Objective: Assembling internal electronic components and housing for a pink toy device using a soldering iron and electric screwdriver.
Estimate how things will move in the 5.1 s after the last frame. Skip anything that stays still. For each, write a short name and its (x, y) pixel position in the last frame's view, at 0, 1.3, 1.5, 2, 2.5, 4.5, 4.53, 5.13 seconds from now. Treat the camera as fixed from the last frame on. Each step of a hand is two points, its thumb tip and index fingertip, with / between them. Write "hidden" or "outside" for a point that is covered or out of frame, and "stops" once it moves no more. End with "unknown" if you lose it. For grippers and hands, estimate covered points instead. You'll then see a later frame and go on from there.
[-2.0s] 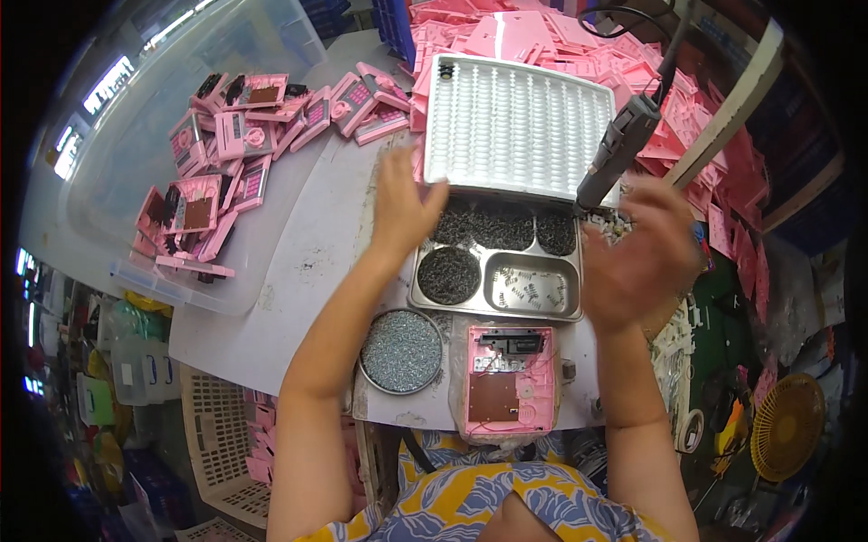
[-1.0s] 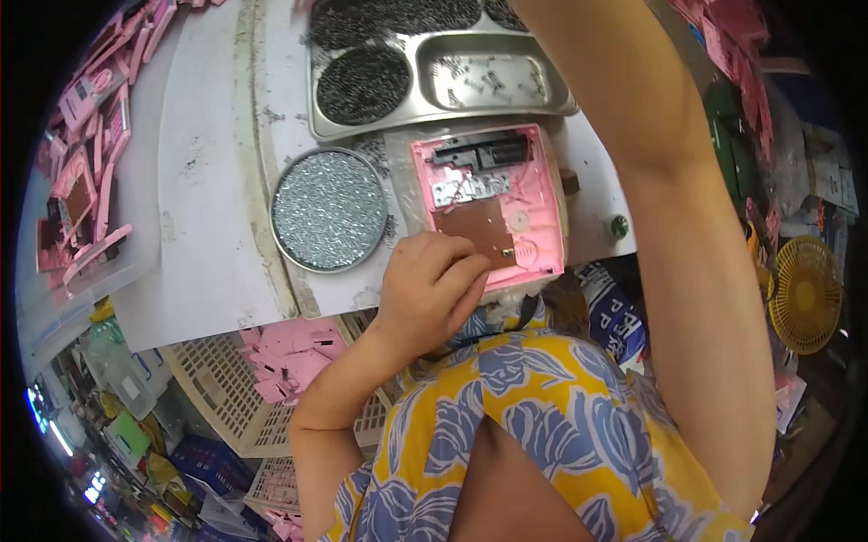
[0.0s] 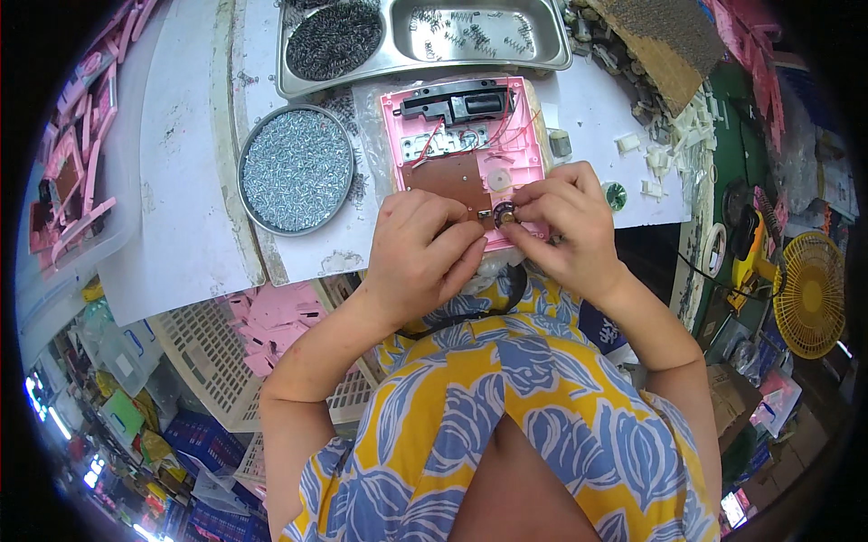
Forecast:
white plastic latch: (627, 142) (600, 185) (557, 209) (578, 216) (539, 177) hidden hidden (530, 177)
small metal spring: hidden hidden (516, 199) (544, 211) (508, 177) hidden hidden (498, 181)
small silver motor: hidden hidden hidden hidden hidden (617, 196) (624, 193) (670, 170)
left hand: (478, 243)/(476, 232) (508, 107)/(506, 81) (482, 191)/(484, 180) (509, 222)/(501, 200) (478, 234)/(493, 211) (627, 192)/(631, 164) (625, 149)/(626, 126) (603, 5)/outside
right hand: (514, 230)/(526, 217) (602, 210)/(605, 166) (564, 239)/(568, 205) (585, 230)/(591, 198) (563, 191)/(558, 165) (626, 221)/(622, 205) (635, 214)/(627, 188) (663, 193)/(660, 149)

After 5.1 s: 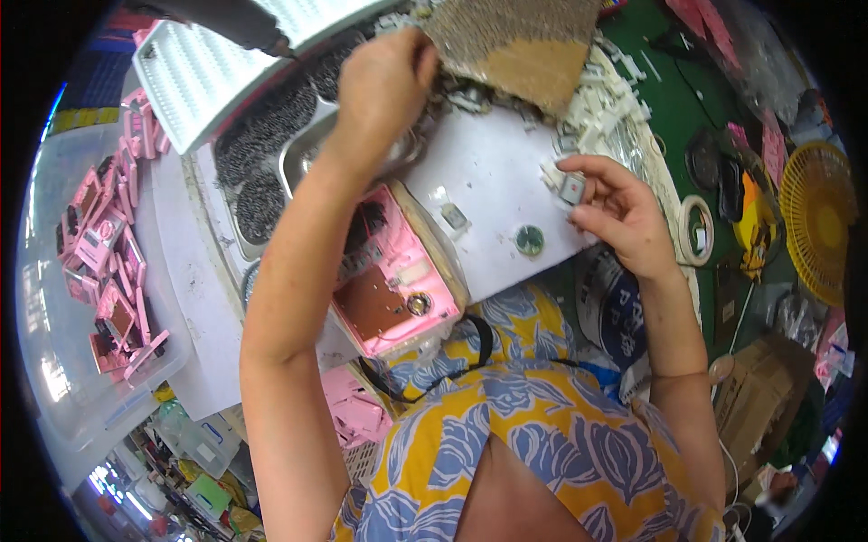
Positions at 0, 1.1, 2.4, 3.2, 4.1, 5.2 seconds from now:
small silver motor: (572, 188) (439, 289) (455, 270) (473, 216) (395, 241) hidden
thin red and green wires: (344, 265) (344, 265) hidden hidden (346, 269) (373, 258)
left hand: (438, 53)/(417, 38) (436, 312)/(415, 270) (398, 246)/(383, 236) (400, 264)/(392, 260) (354, 260)/(347, 260) (371, 266)/(361, 258)
right hand: (571, 218)/(555, 170) (453, 312)/(429, 263) (476, 275)/(458, 262) (480, 234)/(467, 204) (417, 239)/(408, 219) (397, 253)/(391, 244)

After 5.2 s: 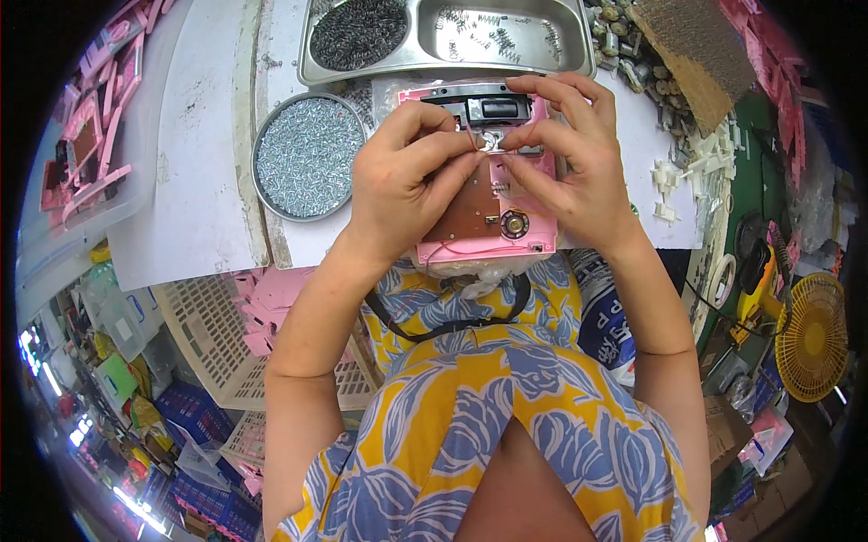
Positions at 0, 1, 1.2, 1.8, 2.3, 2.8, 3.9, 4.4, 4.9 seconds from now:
black soldering iron: hidden hidden hidden (782, 256) (737, 245) (644, 231) (632, 238) (647, 231) (638, 226)
thin red and green wires: (486, 150) (448, 145) (484, 153) (492, 164) (520, 155) (533, 155) (531, 155) (524, 151) (533, 140)
left hand: (472, 159)/(472, 143) (419, 174)/(406, 150) (484, 196)/(487, 145) (486, 166)/(489, 161) (508, 164)/(508, 153) (515, 164)/(515, 150) (513, 162)/(509, 152) (510, 160)/(512, 149) (519, 156)/(514, 146)
right hand: (514, 160)/(518, 147) (494, 155)/(489, 140) (511, 177)/(510, 160) (773, 258)/(772, 255) (788, 371)/(788, 353) (631, 231)/(643, 212) (612, 239)/(632, 218) (632, 235)/(651, 212) (619, 226)/(637, 202)

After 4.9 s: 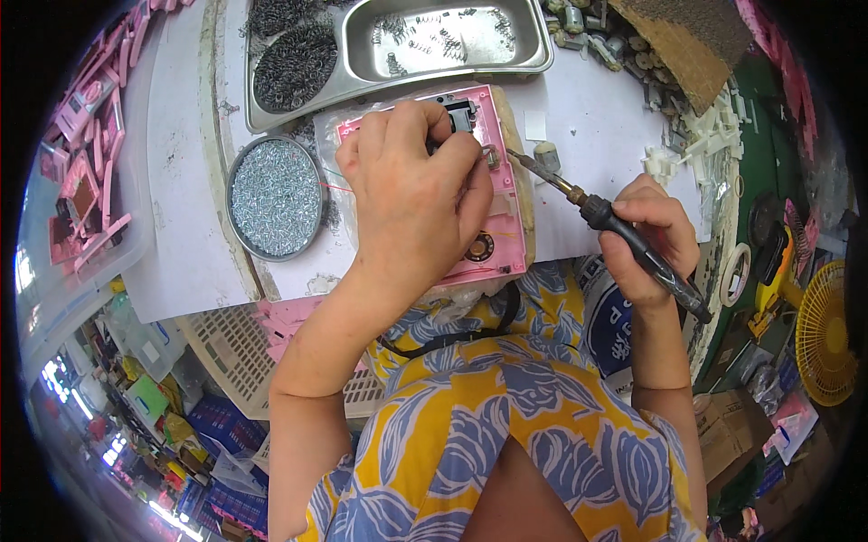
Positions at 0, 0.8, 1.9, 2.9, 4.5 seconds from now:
black soldering iron: (621, 233) (616, 226) (616, 226) (505, 125) (578, 213)
thin red and green wires: (488, 149) (490, 149) (491, 148) (438, 153) (435, 152)
left hand: (476, 170)/(467, 160) (478, 170)/(469, 162) (482, 170)/(473, 157) (431, 170)/(427, 160) (427, 165)/(415, 166)
right hand: (598, 235)/(617, 205) (589, 228)/(608, 201) (593, 228)/(610, 201) (464, 161)/(457, 81) (553, 218)/(562, 186)

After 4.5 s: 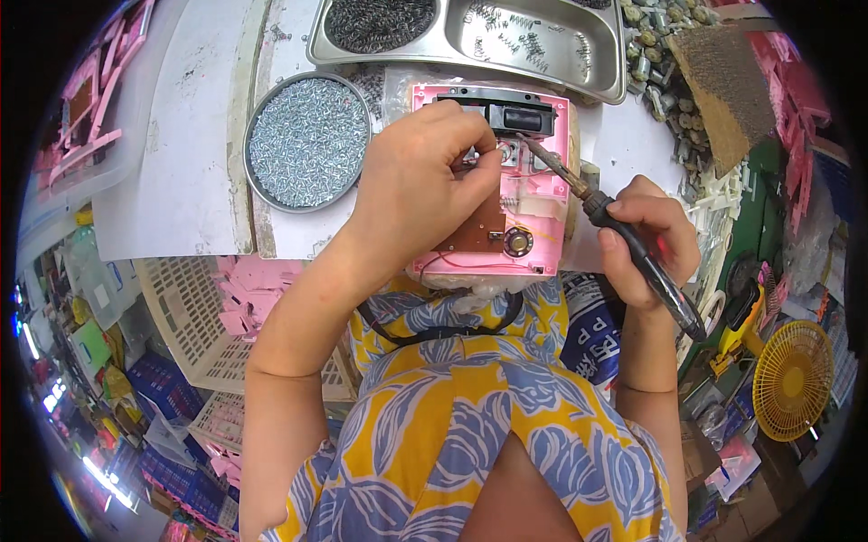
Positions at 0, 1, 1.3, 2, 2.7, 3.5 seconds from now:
right hand: (598, 232)/(614, 206) (581, 226)/(593, 212) (597, 231)/(613, 213) (593, 227)/(606, 207) (583, 215)/(595, 192) (610, 226)/(627, 201)

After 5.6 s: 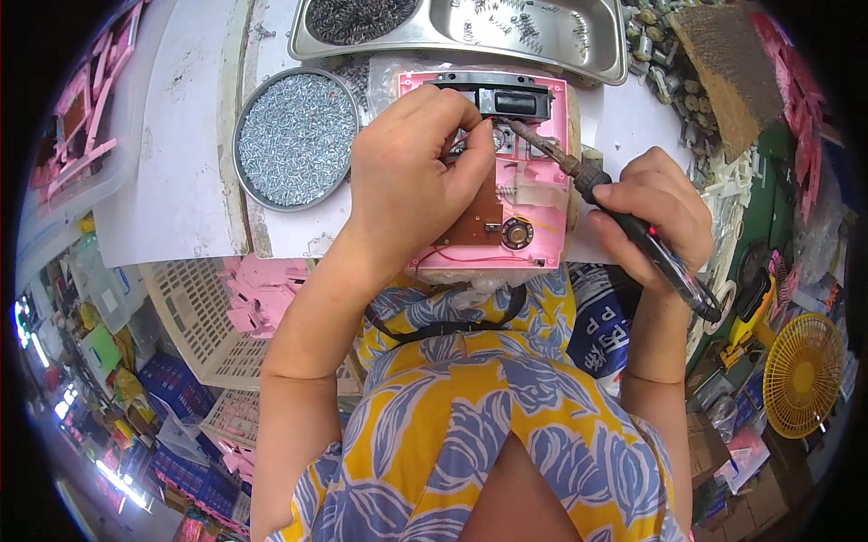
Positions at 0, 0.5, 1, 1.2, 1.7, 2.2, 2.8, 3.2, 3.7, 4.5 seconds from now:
black soldering iron: (618, 210) (631, 220) (622, 215) (618, 213) (618, 206) (646, 235) (660, 240) (659, 236) (659, 233) (705, 240)
thin red and green wires: (492, 119) (494, 121) (486, 121) (485, 121) (486, 119) (483, 119) (448, 133) stops
left hand: (482, 126)/(469, 129) (482, 127)/(468, 130) (481, 131)/(465, 132) (478, 130)/(465, 132) (480, 125)/(467, 128) (479, 124)/(466, 127) (466, 125)/(453, 128) (461, 127)/(451, 128) (461, 126)/(454, 129) (516, 225)/(522, 210)
right hand: (586, 206)/(603, 185) (603, 221)/(618, 197) (591, 216)/(606, 188) (588, 211)/(599, 184) (585, 206)/(597, 175) (618, 235)/(638, 207) (634, 241)/(660, 219) (634, 238)/(658, 214) (634, 234)/(658, 210) (670, 271)/(707, 228)

